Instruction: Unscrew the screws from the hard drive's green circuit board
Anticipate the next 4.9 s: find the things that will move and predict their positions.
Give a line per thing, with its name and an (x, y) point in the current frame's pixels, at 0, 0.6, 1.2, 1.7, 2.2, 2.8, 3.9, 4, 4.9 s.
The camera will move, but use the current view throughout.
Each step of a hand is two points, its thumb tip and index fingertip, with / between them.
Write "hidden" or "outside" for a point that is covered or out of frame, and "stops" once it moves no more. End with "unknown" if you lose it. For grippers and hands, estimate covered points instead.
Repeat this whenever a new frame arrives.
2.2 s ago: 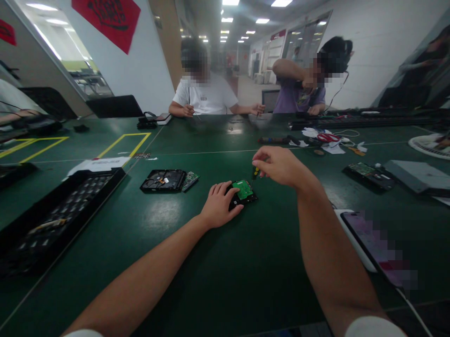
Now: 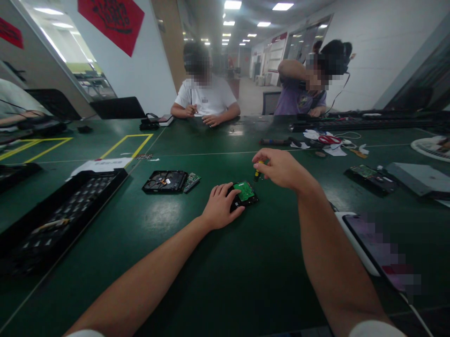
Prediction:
right hand: (257, 165)/(254, 164) (258, 166)/(255, 162) (255, 165)/(254, 167) (255, 164)/(253, 165) (257, 165)/(253, 160) (254, 164)/(250, 163) (248, 161)/(253, 161) (247, 160)/(253, 162) unknown

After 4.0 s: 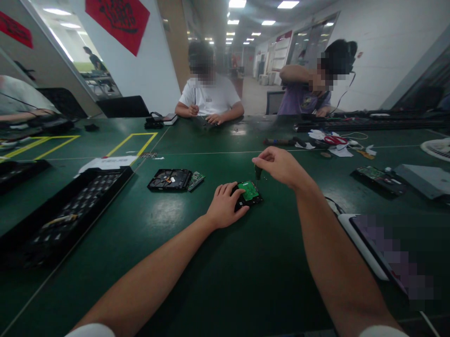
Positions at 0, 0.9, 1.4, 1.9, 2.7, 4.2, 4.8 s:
yellow and black screwdriver: (259, 171) (264, 176) (267, 179) (275, 179) (273, 187) (278, 186) (277, 186)
hard drive with green circuit board: (248, 195) (247, 194) (253, 200) stops
left hand: (247, 207)/(246, 191) (247, 207)/(245, 191) (251, 214)/(251, 196) stops

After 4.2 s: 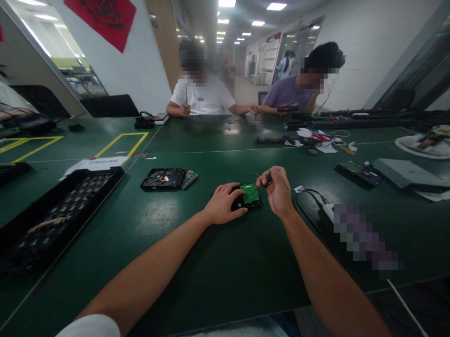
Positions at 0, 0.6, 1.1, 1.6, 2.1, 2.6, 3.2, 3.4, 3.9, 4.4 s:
right hand: (274, 167)/(270, 172) (278, 167)/(268, 172) (284, 165)/(268, 173) (278, 166)/(268, 173) stops

